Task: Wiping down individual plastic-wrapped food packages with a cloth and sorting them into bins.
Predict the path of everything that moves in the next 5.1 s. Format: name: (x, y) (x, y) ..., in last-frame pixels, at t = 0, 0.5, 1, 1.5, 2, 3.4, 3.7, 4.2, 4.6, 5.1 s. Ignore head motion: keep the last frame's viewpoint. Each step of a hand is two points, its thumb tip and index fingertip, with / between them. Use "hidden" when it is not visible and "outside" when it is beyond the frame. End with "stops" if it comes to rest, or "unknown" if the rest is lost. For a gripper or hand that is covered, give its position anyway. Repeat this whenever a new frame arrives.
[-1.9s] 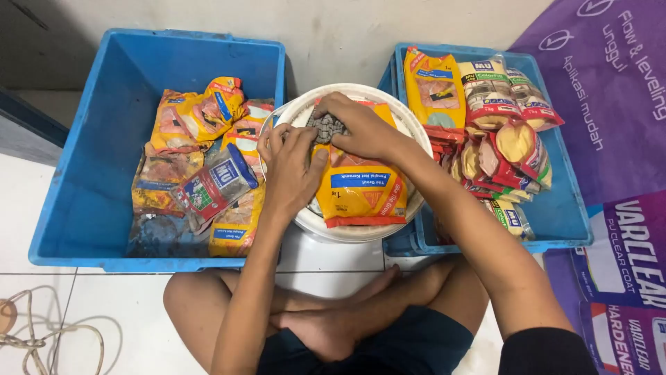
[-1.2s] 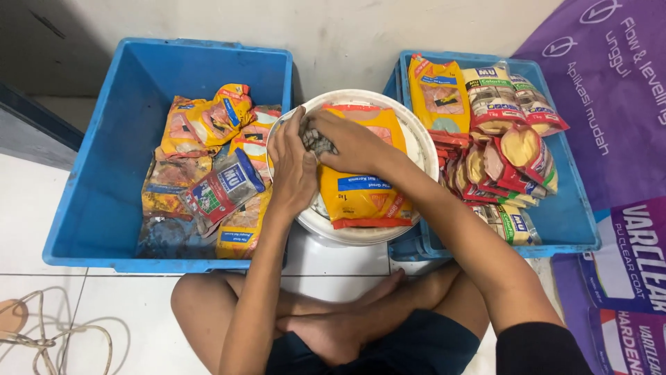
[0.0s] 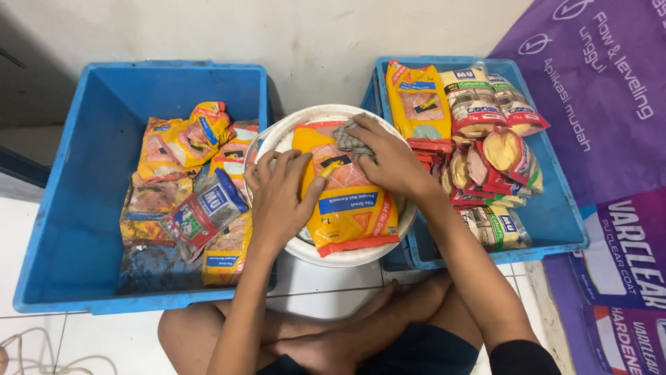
grey checked cloth: (354, 139) (311, 133) (309, 138) (324, 128) (345, 165) (347, 141) (333, 160) (323, 145) (321, 154) (340, 138)
right hand: (363, 157)/(346, 131) (319, 148)/(306, 123) (316, 157)/(307, 141) (318, 155)/(306, 138) (342, 183)/(342, 164) (346, 156)/(339, 132) (335, 175)/(327, 157) (327, 156)/(322, 138) (325, 168)/(321, 149) (338, 158)/(336, 136)

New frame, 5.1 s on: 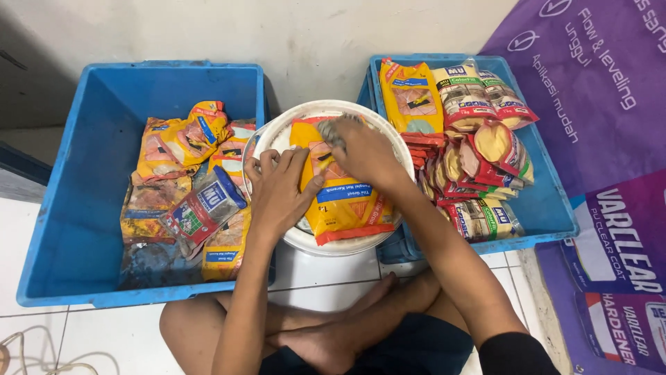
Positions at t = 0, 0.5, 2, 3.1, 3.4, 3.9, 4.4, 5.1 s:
grey checked cloth: (335, 130) (318, 126) (323, 132) (317, 152) (321, 140) (320, 154) (323, 155) (306, 133)
left hand: (326, 173)/(311, 154) (325, 172)/(311, 153) (316, 166)/(311, 155) (318, 168)/(311, 159) (318, 167)/(311, 157) (316, 164)/(310, 155) (315, 165)/(310, 155) (297, 164)/(292, 139)
right hand: (333, 149)/(332, 128) (323, 145)/(312, 123) (318, 150)/(320, 130) (318, 168)/(328, 160) (322, 160)/(326, 143) (324, 171)/(332, 157) (330, 169)/(331, 160) (315, 155)/(293, 132)

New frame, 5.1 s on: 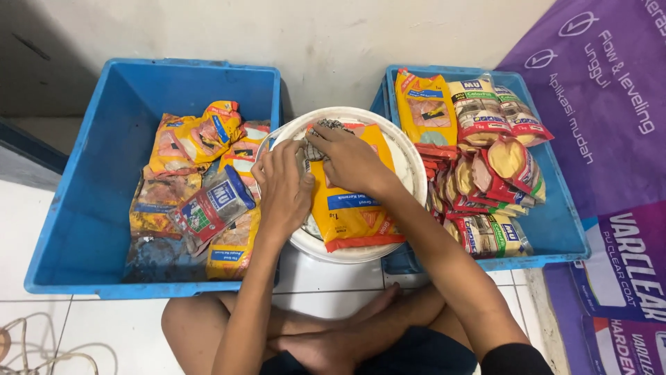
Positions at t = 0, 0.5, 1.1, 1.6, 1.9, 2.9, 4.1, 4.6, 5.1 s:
grey checked cloth: (319, 139) (311, 151) (328, 130) (353, 208) (378, 140) (383, 212) (348, 137) (335, 143) (334, 142)
left hand: (311, 170)/(306, 144) (318, 173)/(306, 136) (309, 176)/(312, 139) (318, 175)/(326, 158) (325, 173)/(328, 160) (334, 172)/(328, 160) (345, 179)/(330, 160) (335, 175)/(326, 163) (333, 173)/(326, 163)
right hand: (328, 161)/(307, 137) (300, 167)/(297, 160) (334, 149)/(323, 122) (372, 228)/(346, 209) (383, 163)/(374, 137) (371, 243)/(385, 206) (351, 154)/(341, 133) (338, 161)/(328, 138) (342, 158)/(322, 139)

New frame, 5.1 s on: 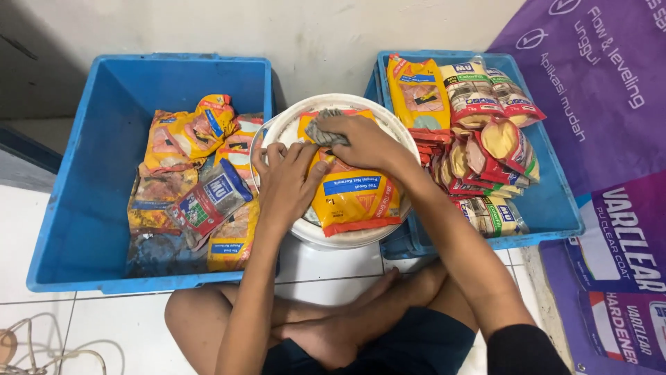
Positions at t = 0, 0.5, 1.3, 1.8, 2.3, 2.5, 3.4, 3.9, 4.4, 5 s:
grey checked cloth: (326, 129) (323, 129) (362, 179) (376, 198) (382, 178) (374, 181) (372, 170) (320, 118) (321, 159) (334, 181)
yellow tile grout packet: (349, 172) (350, 172) (349, 167) (352, 161) (355, 168) (355, 168) (355, 168) (353, 171) (350, 163) (354, 153)
left hand: (326, 159)/(320, 151) (323, 161)/(319, 153) (358, 216)/(371, 183) (360, 206)/(363, 171) (412, 201)/(399, 193) (410, 183)/(395, 187) (365, 185)/(362, 141) (325, 169)/(307, 135) (306, 177)/(307, 137) (299, 168)/(304, 138)
right hand: (335, 145)/(315, 127) (334, 147)/(312, 125) (353, 216)/(339, 204) (363, 218)/(358, 188) (417, 226)/(418, 199) (464, 228)/(464, 207) (402, 230)/(409, 196) (319, 127)/(307, 115) (316, 171)/(309, 168) (337, 211)/(318, 204)

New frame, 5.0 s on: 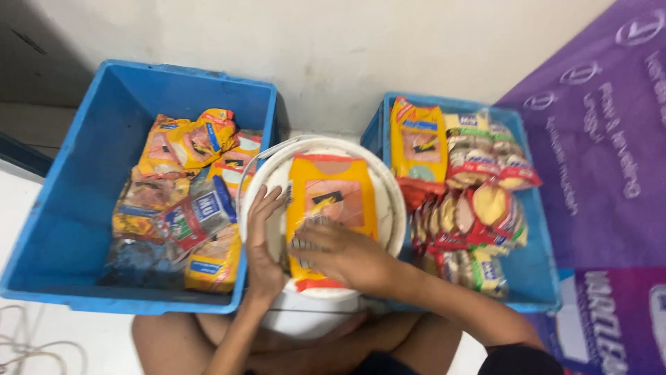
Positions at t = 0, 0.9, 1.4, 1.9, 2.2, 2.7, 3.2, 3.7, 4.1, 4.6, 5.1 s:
grey checked cloth: (310, 242) (336, 209) (331, 190) (321, 221) (329, 179) (319, 218) (321, 257) (349, 266) (354, 275) (339, 295) (325, 305)
yellow tile grout packet: (333, 219) (331, 226) (332, 225) (327, 223) (329, 225) (328, 224) (329, 225) (327, 229) (328, 233) stops
left hand: (271, 237)/(286, 197) (278, 237)/(300, 206) (276, 230)/(298, 207) (287, 228)/(306, 212) (286, 227)/(302, 211) (283, 228)/(303, 210) (276, 247)/(298, 217) (300, 308)/(274, 312) (306, 298)/(287, 313) (291, 299)/(287, 314) (291, 301)/(288, 316)
right hand: (310, 267)/(293, 256) (327, 221)/(320, 199) (324, 198)/(320, 177) (313, 240)/(307, 213) (314, 188)/(316, 166) (321, 236)/(315, 215) (311, 276)/(302, 251) (340, 262)/(339, 244) (343, 273)/(346, 255) (336, 295)/(347, 274) (335, 309)/(325, 285)

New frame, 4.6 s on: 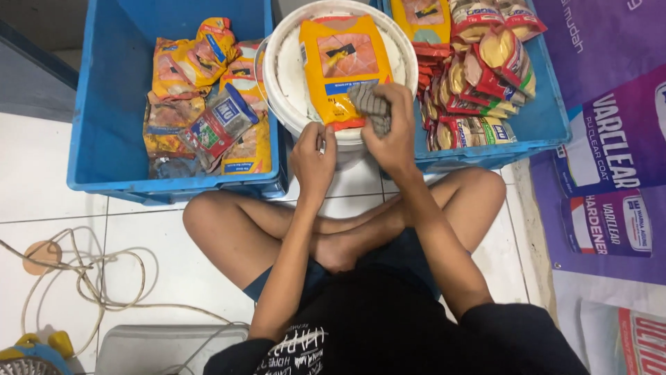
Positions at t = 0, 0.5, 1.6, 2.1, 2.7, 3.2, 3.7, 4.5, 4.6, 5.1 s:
grey checked cloth: (370, 104) (359, 119) (393, 90) (360, 83) (338, 84) (341, 63) (331, 72) (334, 62) (321, 40) (317, 57)
right hand: (366, 120)/(374, 87) (367, 131)/(355, 111) (403, 99)/(389, 87) (360, 95)/(351, 75) (340, 105)/(330, 76) (339, 83)/(333, 57) (337, 90)/(321, 69) (338, 84)/(322, 64) (327, 57)/(317, 39) (327, 69)/(310, 54)

